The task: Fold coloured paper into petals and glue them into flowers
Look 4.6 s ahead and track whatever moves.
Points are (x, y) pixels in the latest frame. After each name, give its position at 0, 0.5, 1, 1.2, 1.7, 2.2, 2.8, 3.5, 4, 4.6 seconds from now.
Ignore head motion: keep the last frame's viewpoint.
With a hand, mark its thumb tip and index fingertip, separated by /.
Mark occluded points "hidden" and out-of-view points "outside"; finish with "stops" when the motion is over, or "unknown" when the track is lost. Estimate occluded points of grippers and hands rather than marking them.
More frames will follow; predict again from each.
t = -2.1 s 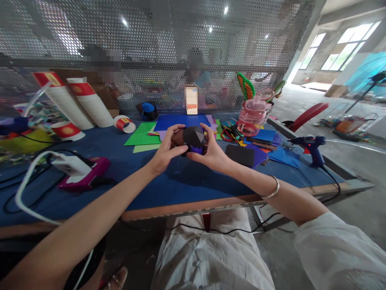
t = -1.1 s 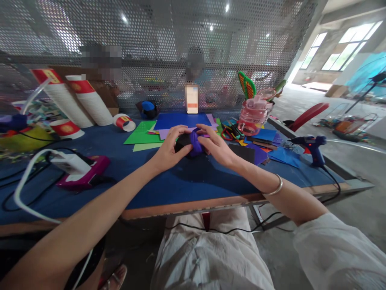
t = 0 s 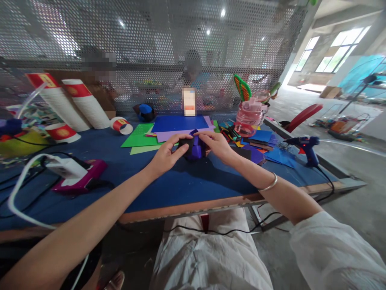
left hand: (190, 146)/(193, 139) (189, 145)/(192, 139) (188, 145)/(193, 140) (186, 144)/(192, 135) (188, 143)/(194, 135) (184, 139)/(188, 135) (180, 138)/(184, 135) (180, 137)/(184, 134) (181, 136)/(184, 135) (184, 133)/(189, 140)
right hand: (197, 135)/(192, 137) (201, 134)/(195, 136) (199, 134)/(194, 136) (199, 134)/(193, 136) (197, 133)/(192, 135) (189, 150)/(196, 145) (192, 149)/(196, 144) (192, 149)/(197, 144) (192, 149)/(197, 144) (197, 140)/(200, 140)

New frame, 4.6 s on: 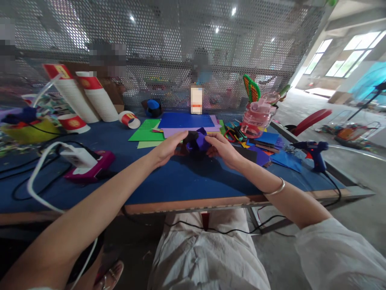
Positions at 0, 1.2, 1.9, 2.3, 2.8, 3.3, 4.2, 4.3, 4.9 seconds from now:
purple and black paper flower: (195, 143) hidden (186, 148) (193, 140) (200, 129) (174, 121) (192, 152) (191, 151) (194, 146)
brown paper petal: hidden hidden hidden hidden hidden (211, 148) (213, 142) (213, 141) (207, 132)
right hand: (203, 137)/(206, 138) (201, 138)/(202, 139) (190, 168)/(189, 132) (192, 157)/(197, 130) (196, 140)/(201, 131) unknown

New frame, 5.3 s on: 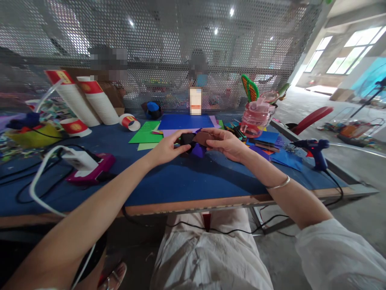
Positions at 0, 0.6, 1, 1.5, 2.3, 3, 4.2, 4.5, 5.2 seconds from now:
brown paper petal: (202, 138) (203, 137) (203, 137) (204, 138) (202, 140) (201, 140) (202, 135) (199, 142) (196, 145)
left hand: (192, 145)/(194, 133) (193, 145)/(191, 132) (192, 144)/(190, 133) (194, 145)/(191, 133) (193, 146)/(190, 134) (191, 145)/(191, 134) (191, 140)/(190, 128) (197, 144)/(197, 131) (199, 150)/(205, 136)
right hand: (205, 143)/(200, 131) (204, 141)/(200, 131) (204, 140)/(200, 137) (203, 141)/(200, 139) (202, 143)/(198, 134) (201, 144)/(198, 132) (198, 146)/(203, 124) (195, 155)/(197, 128) (192, 159)/(200, 125)

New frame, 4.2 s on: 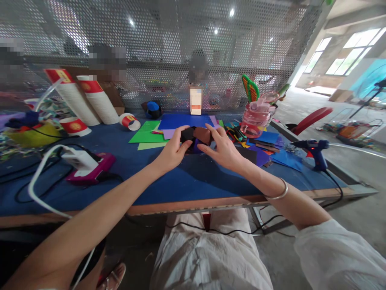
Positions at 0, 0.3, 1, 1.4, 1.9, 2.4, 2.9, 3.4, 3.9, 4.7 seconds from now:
brown paper petal: (202, 135) (200, 142) (196, 145) (194, 146) (190, 142) (189, 143) stops
left hand: (191, 140)/(190, 127) (197, 144)/(197, 131) (199, 150)/(205, 136) (198, 151)/(205, 143) (190, 146)/(194, 137) (191, 148)/(192, 138) (190, 151)/(192, 138) (190, 150)/(192, 138) (193, 148)/(192, 139) (192, 148)/(196, 138)
right hand: (198, 146)/(203, 124) (195, 155)/(197, 128) (192, 159)/(200, 125) (192, 159)/(201, 122) (192, 158)/(198, 126) (192, 159)/(195, 129) (192, 159)/(194, 131) stops

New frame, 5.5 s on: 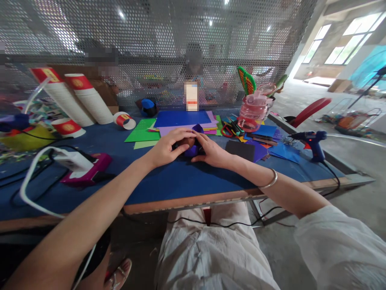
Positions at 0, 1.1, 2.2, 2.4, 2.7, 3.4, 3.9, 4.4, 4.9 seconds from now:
purple and black paper flower: (190, 147) (188, 142) (191, 134) (192, 133) (191, 132) (188, 134) (194, 140) stops
brown paper petal: (183, 143) (182, 138) (186, 139) (186, 136) (184, 138) (177, 134) (186, 145) stops
left hand: (189, 145)/(197, 137) (187, 142)/(185, 121) (192, 148)/(189, 129) (190, 144)/(187, 131) (192, 146)/(187, 129) (184, 140)/(180, 129) (190, 153)/(192, 137) stops
right hand: (190, 161)/(187, 131) (189, 159)/(191, 123) (199, 129)/(198, 122) (198, 130)/(198, 121) (197, 132)/(198, 119) (205, 127)/(204, 126) (194, 144)/(194, 129) (206, 137)/(197, 129) (203, 137)/(198, 131)

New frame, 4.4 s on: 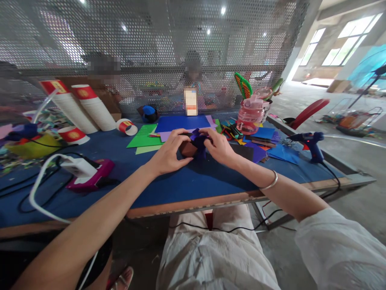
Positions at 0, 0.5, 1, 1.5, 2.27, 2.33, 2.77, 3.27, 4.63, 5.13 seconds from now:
brown paper petal: (188, 149) (187, 149) (189, 152) (191, 149) (178, 143) (177, 143) (176, 141) (181, 141) (183, 141) (186, 142)
left hand: (190, 157)/(191, 142) (189, 155)/(190, 141) (190, 157)/(194, 147) (190, 159)/(197, 142) (187, 153)/(183, 135) (187, 152)/(183, 134) (185, 151)/(182, 133) (187, 150)/(184, 131) (192, 145)/(192, 134) (194, 151)/(186, 129)
right hand: (205, 141)/(197, 133) (202, 140)/(197, 135) (198, 148)/(194, 142) (198, 149)/(195, 144) (221, 130)/(213, 125) (220, 135)/(213, 131) (211, 129)/(203, 129) (202, 133)/(200, 132) (207, 124)/(202, 137) (202, 126)/(200, 133)

